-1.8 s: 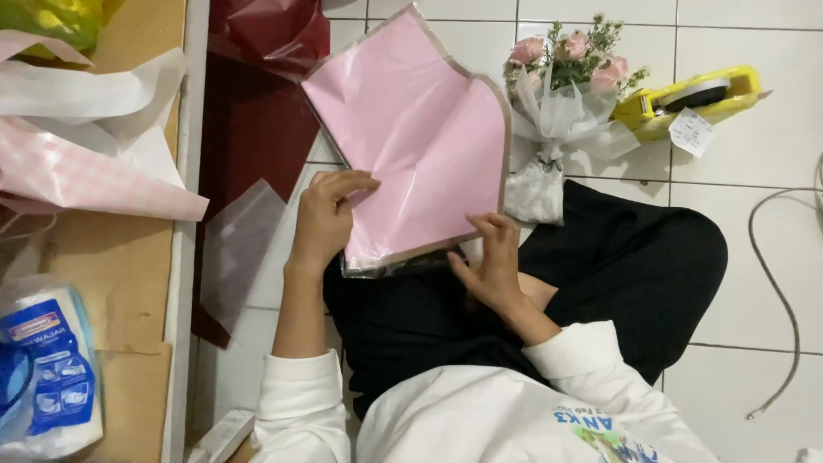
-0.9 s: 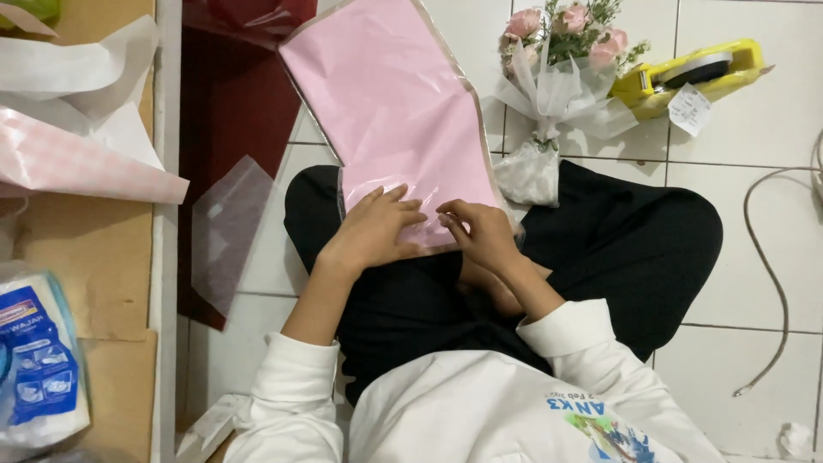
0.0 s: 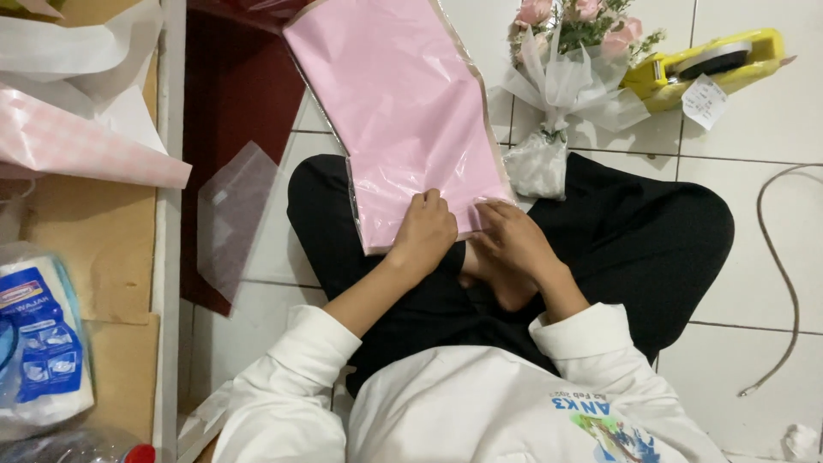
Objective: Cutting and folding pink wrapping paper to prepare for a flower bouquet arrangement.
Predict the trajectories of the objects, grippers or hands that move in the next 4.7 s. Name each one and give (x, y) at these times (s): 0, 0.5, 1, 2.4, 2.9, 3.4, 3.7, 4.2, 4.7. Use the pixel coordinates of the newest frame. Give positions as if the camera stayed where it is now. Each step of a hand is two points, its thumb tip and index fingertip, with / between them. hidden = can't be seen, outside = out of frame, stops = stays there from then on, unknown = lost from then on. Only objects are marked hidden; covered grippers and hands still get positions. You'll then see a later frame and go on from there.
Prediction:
pack of pink wrapping paper in clear sleeve: (401, 122) (405, 110) (411, 107) (426, 112) (430, 91) (427, 67) (532, 120) (510, 125) (399, 111)
left hand: (440, 228)/(441, 224) (444, 218)/(442, 223) (461, 232)/(449, 229) (435, 242)/(446, 213) (446, 228)/(462, 204) (384, 162)/(366, 158) (360, 110)/(393, 108) (372, 117)/(368, 113) (263, 94)/(277, 95)
right hand: (475, 236)/(474, 203) (489, 228)/(485, 201) (494, 220)/(486, 216) (519, 194)/(511, 191) (456, 221)/(453, 215) (576, 142)/(568, 141) (665, 139)/(644, 117) (661, 219)/(634, 217) (594, 142)/(570, 132)

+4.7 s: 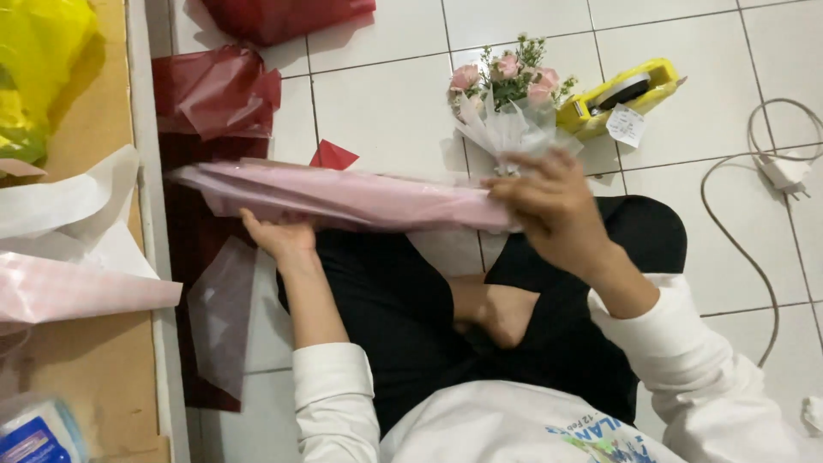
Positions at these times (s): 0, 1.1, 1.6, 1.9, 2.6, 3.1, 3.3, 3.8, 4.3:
pack of pink wrapping paper in clear sleeve: (360, 197) (393, 189) (391, 180) (392, 178) (384, 169) (349, 170) (348, 171) (337, 177) (322, 159)
large pink gold-edged sheet: hidden hidden (668, 154) (723, 165) (641, 190) stops
left hand: (236, 202)/(249, 197) (329, 192)/(273, 207) (302, 185)/(286, 196) (319, 190)/(291, 203) (359, 199)/(346, 205) (319, 199)/(322, 207) (319, 195)/(324, 207) (321, 196)/(325, 207) (325, 192)/(329, 201)

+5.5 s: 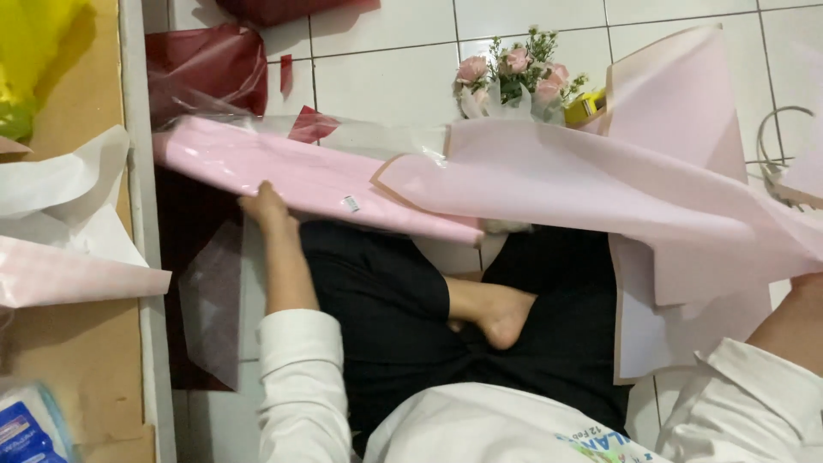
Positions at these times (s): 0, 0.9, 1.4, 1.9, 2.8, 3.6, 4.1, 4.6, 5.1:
pack of pink wrapping paper in clear sleeve: (309, 177) (233, 273) (214, 281) stops
medium pink gold-edged sheet: (617, 193) (421, 176) (361, 162) (373, 173) (444, 202) (395, 183) (396, 204) (371, 265) (352, 279)
small pink gold-edged sheet: (804, 167) (517, 132) (428, 195) (310, 238) (282, 176) stops
left hand: (269, 189)/(258, 183) (283, 244)/(239, 246) (440, 224)/(398, 191) (306, 274)/(282, 258) (384, 239)/(351, 198) (320, 247)/(283, 192) (323, 264)/(307, 240) (309, 319)/(297, 298) (284, 311)/(255, 297)
right hand: outside/(813, 200) (564, 202)/(562, 211) (455, 273)/(452, 267) (463, 297)/(446, 248) (526, 227)/(549, 191) (474, 240)/(467, 229) (472, 239)/(466, 252) (463, 253)/(453, 260) (450, 274)/(452, 284)

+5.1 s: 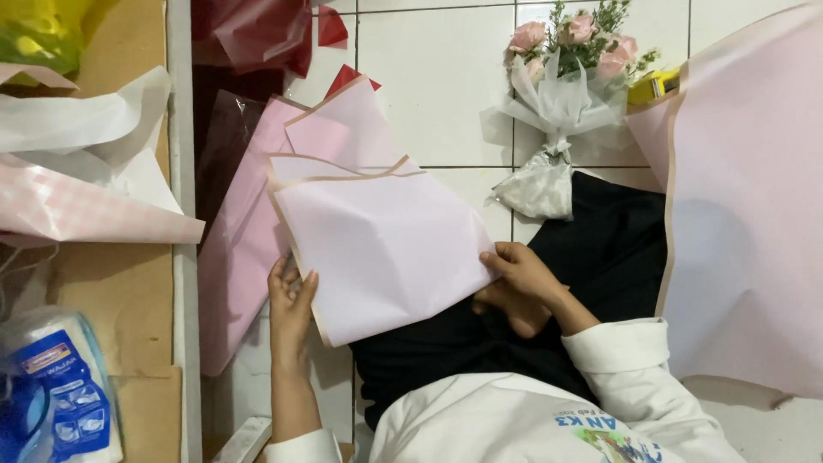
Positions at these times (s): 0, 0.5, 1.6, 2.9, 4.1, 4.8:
medium pink gold-edged sheet: (383, 251) (386, 246) (379, 255) (410, 221) (396, 250) (399, 237)
left hand: (314, 275)/(286, 258) (331, 283)/(330, 292) (324, 326)/(328, 351) (360, 291)/(351, 277) (345, 299)/(340, 284) (316, 290)/(334, 286)
right hand: (484, 256)/(484, 266) (491, 247)/(490, 258) (477, 249)/(500, 263) (469, 258)/(472, 237) (478, 229)/(473, 227) (475, 232)/(474, 242)

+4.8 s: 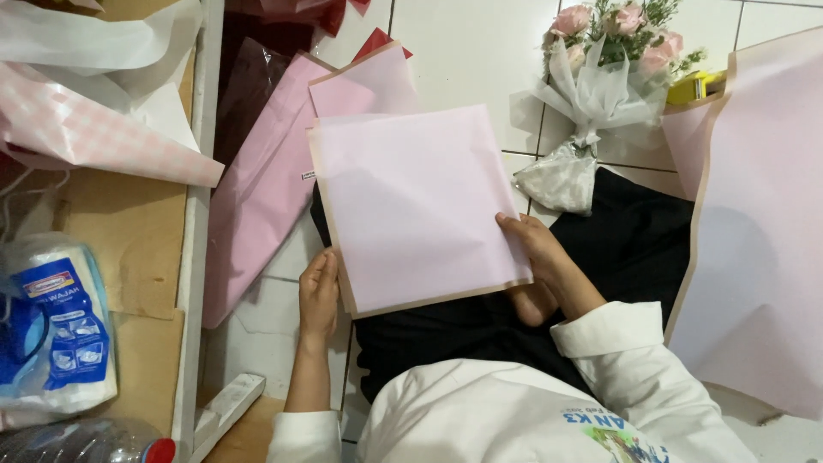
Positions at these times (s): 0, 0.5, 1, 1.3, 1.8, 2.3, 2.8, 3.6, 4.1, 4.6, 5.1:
large pink gold-edged sheet: (761, 225) (761, 225) (761, 225) (761, 225) (761, 225) (761, 225) (761, 225) outside outside outside outside
medium pink gold-edged sheet: (418, 210) (420, 204) (423, 189) (424, 185) (408, 212) (409, 217) (428, 164) (424, 170) (380, 178) (390, 168) (425, 162)
left hand: (328, 253)/(346, 251) (344, 252)/(346, 251) (344, 244)/(335, 228) (333, 215)/(339, 206) (307, 165)/(302, 135) (273, 155)/(299, 147) (361, 214)/(368, 213) (349, 199)/(353, 201) (310, 209)/(315, 204) (320, 201)/(314, 218) (363, 186)/(369, 178)
right hand: (495, 214)/(491, 225) (495, 211)/(493, 213) (498, 219)/(495, 188) (498, 220)/(495, 183) (496, 235)/(489, 193) (491, 231)/(487, 212) (496, 204)/(500, 187) (725, 177)/(769, 158) (666, 192)/(670, 195) (729, 223)/(761, 168) outside

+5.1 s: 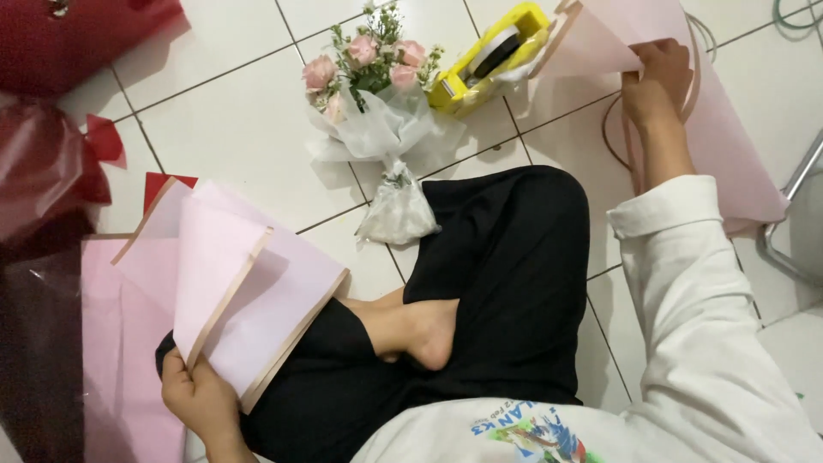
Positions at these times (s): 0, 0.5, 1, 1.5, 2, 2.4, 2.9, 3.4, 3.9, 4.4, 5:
pack of pink wrapping paper in clear sleeve: (129, 354) (129, 354) (129, 354) (129, 354) (129, 354) (132, 352) (104, 405) (110, 391) stops
large pink gold-edged sheet: (688, 116) (683, 142) (538, 192) (538, 192) (538, 192) (538, 192) (538, 192) (538, 192) (649, 132) (704, 163) (688, 201)
medium pink gold-edged sheet: (251, 289) (250, 295) (207, 335) (180, 360) (271, 283) (297, 255) (250, 269) (227, 271) (203, 274) (217, 262) (218, 298)
left hand: (194, 360)/(198, 345) (179, 369)/(183, 387) (180, 423)/(188, 423) (194, 436)/(206, 434) (195, 395)/(155, 377) (166, 337)/(150, 329) (133, 369)/(66, 371) (278, 346)/(284, 331) (250, 339)/(250, 320) (252, 335)/(254, 318) (257, 350)/(261, 335)
right hand: (631, 73)/(629, 51) (595, 144)/(599, 112) (400, 236)/(391, 221) (240, 389)/(247, 308) (345, 295)/(351, 281) (363, 270)/(371, 259) (318, 305)/(327, 293) (373, 233)/(376, 218) (591, 138)/(584, 127) (600, 178)/(599, 144) (533, 305)/(543, 269)

